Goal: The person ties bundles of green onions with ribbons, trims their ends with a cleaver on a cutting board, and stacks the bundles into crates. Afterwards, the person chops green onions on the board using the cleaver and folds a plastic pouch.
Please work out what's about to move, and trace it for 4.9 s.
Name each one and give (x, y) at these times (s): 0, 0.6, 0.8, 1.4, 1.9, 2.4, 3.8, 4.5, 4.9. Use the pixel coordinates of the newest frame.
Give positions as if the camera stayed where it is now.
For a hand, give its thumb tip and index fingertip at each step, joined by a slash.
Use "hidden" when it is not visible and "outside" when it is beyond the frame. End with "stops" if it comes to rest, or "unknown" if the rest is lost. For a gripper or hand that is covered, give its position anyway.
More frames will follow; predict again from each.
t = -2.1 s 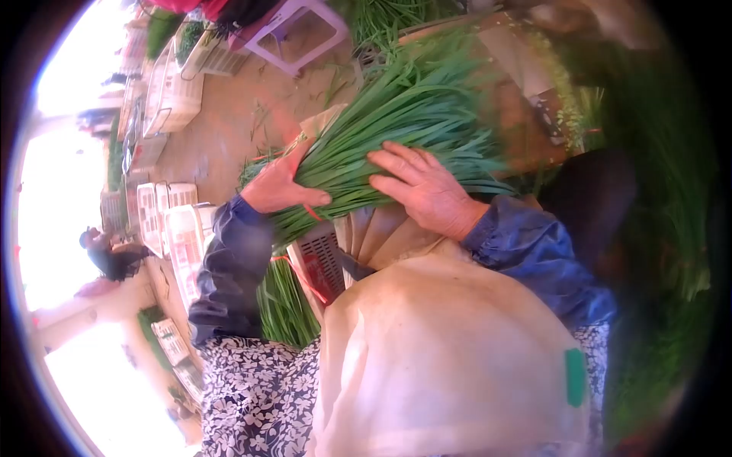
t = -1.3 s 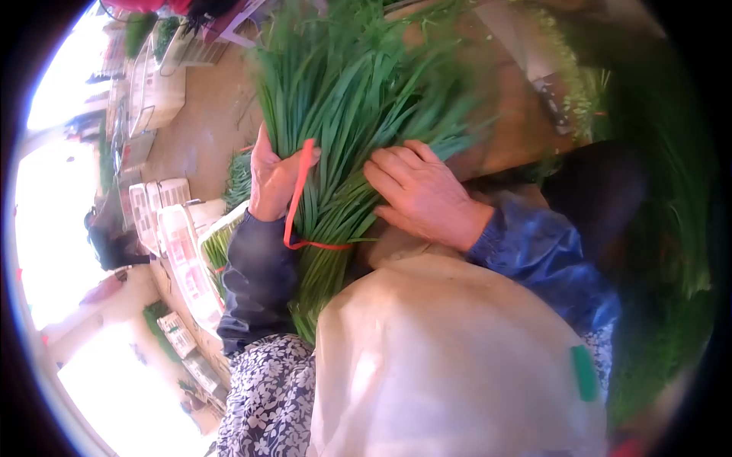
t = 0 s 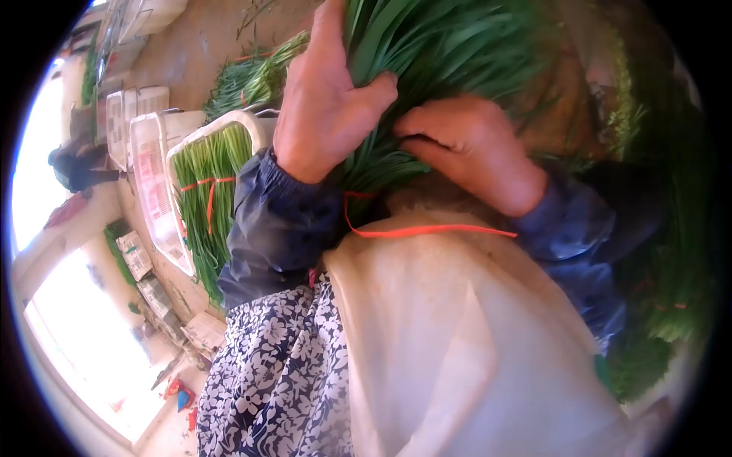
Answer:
green onion bundle tied with red ribbon: (400, 91) (415, 96) (432, 94) (424, 89) (419, 87) (416, 83) (423, 75) (420, 82) (425, 83)
left hand: (388, 75)/outside (399, 82)/outside (407, 83)/outside (405, 75)/outside (392, 72)/outside (392, 71)/outside (400, 116)/(395, 60) (393, 120)/(388, 51) (401, 109)/(395, 53)
right hand: (413, 149)/(410, 133) (544, 119)/(538, 98) (528, 99)/(522, 72) (429, 151)/(421, 139) (410, 156)/(408, 139) (391, 157)/(388, 141) (442, 158)/(449, 125) (471, 84)/(475, 76) (478, 104)/(475, 91)

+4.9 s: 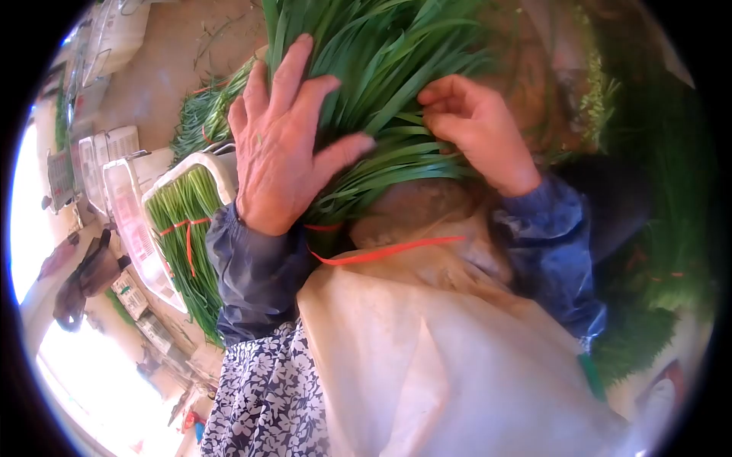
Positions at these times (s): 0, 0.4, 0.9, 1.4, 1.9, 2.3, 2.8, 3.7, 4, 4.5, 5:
green onion bundle tied with red ribbon: (368, 109) (378, 116) (366, 121) (365, 123) (376, 89) (388, 128) (405, 130) (378, 131) (373, 129) (367, 139) (364, 134)
left hand: (347, 141)/(330, 83) (350, 143)/(340, 86) (358, 149)/(347, 90) (357, 149)/(349, 86) (362, 158)/(355, 89) (380, 186)/(370, 92) (375, 189)/(370, 97) (371, 180)/(362, 99) (371, 179)/(361, 98) (369, 181)/(364, 93) (369, 178)/(354, 90)
right hand: (429, 120)/(425, 106) (430, 125)/(421, 115) (401, 120)/(391, 97) (401, 125)/(393, 109) (369, 151)/(359, 140) (408, 163)/(411, 164) (562, 86)/(545, 44) (392, 142)/(389, 111) (389, 136)/(386, 117) (384, 142)/(378, 117) (375, 153)/(365, 131)

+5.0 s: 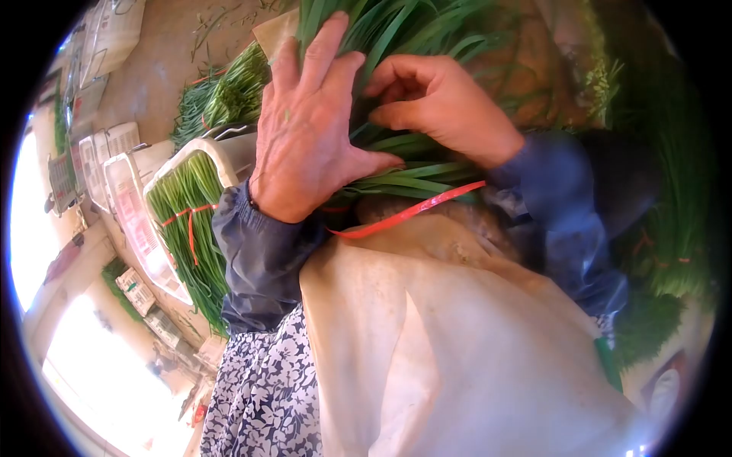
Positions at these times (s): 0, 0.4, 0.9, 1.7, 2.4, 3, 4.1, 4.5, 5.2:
green onion bundle tied with red ribbon: (366, 103) (325, 107) (345, 129) (379, 87) (341, 132) (338, 131) (348, 52) (338, 105) (356, 62)
left hand: (372, 150)/(354, 57) (329, 135)/(240, 20) (334, 150)/(299, 74) (344, 193)/(289, 97) (333, 184)/(287, 93) (330, 161)/(295, 67) (312, 123)/(277, 55) (302, 117)/(255, 59) (300, 168)/(293, 75)
right hand: (378, 122)/(367, 100) (364, 130)/(364, 119) (380, 131)/(380, 117) (328, 240)/(340, 212) (498, 124)/(497, 105) (384, 113)/(367, 98) (365, 177)/(334, 123) (391, 174)/(365, 130) (543, 102)/(545, 75)

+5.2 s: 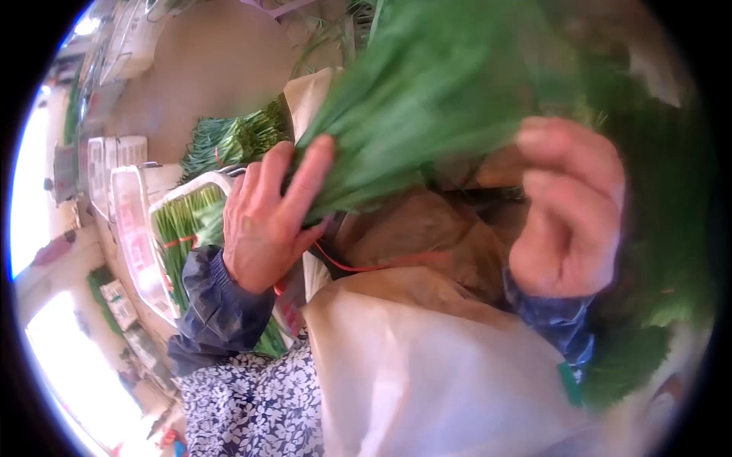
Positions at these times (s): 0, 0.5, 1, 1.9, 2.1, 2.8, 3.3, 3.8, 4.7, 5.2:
green onion bundle tied with red ribbon: (372, 137) (385, 166) (313, 32) (460, 68) (453, 68) (437, 67) (435, 66) (439, 67) (345, 168) (346, 196)
steel cleaver: (548, 86) (548, 86) (548, 86) (536, 59) (563, 76) (519, 66) (526, 68) stops
left hand: (318, 217)/(324, 142) (208, 223)/(192, 198) (246, 52)/(250, 9) (469, 118)/(511, 47) (468, 105)/(494, 47) (473, 96)/(485, 41) (450, 95)/(461, 43) (449, 96)/(467, 29) (241, 237)/(240, 227) (318, 255)/(288, 187)
right hand: (500, 182)/(497, 170) (339, 234)/(290, 174) (347, 120)/outside (540, 116)/(545, 94) (569, 111)/(567, 108) (522, 102)/(524, 106) (539, 72)/(535, 57) (556, 62)/(557, 58) (359, 211)/(319, 148) (306, 230)/(265, 216)

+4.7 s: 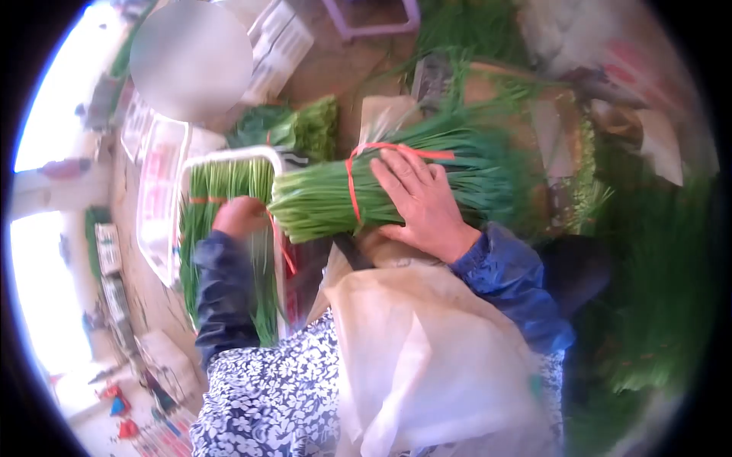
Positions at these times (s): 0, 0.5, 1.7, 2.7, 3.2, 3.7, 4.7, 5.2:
green onion bundle tied with red ribbon: (389, 189) (382, 212) (377, 229) (346, 119) (338, 166) (365, 161) (395, 156) (394, 158)
left hand: (262, 220)/(263, 210) (338, 258)/(333, 189) (343, 260)/(337, 255) (309, 198)/(309, 126) (280, 184)/(363, 114) (313, 178)/(354, 129) (351, 149)/(399, 116) (332, 154)/(410, 120)
right hand: (387, 229)/(373, 164) (354, 229)/(327, 207) (342, 296)/(354, 297) (363, 172)/(375, 34) (417, 118)/(386, 78) (335, 119)/(348, 113) outside/(421, 6) (633, 74)/(622, 21)

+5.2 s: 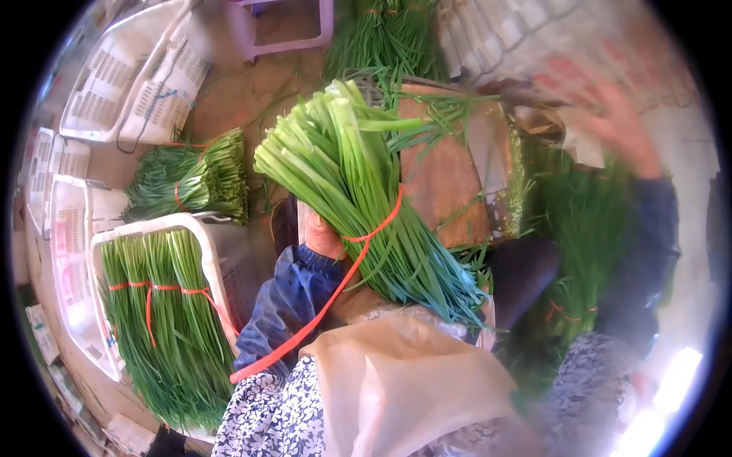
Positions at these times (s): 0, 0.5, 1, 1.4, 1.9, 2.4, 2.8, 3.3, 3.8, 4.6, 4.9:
green onion bundle tied with red ribbon: (368, 206) (365, 215) (369, 215) (361, 212) (360, 212) (352, 216) (348, 219) (339, 215) (343, 208) (452, 151) (547, 193)
left hand: (311, 214)/(369, 162) (305, 222)/(373, 170) (319, 222)/(364, 161) (312, 199)/(360, 178) (305, 217)/(349, 156) (299, 204)/(364, 165) (269, 232)/(352, 159) (287, 224)/(327, 168) (305, 217)/(351, 165) (440, 247)/(427, 107) (559, 355)/(622, 46)
right hand: (574, 106)/(569, 61) (373, 74)/(380, 70) (362, 105)/(368, 103) (499, 88)/(502, 77) (381, 163)/(383, 179) (505, 146)/(485, 110) (482, 126)/(470, 112) (365, 193)/(363, 186) (462, 88)/(476, 80) (444, 254)/(465, 148) (496, 256)/(485, 168)

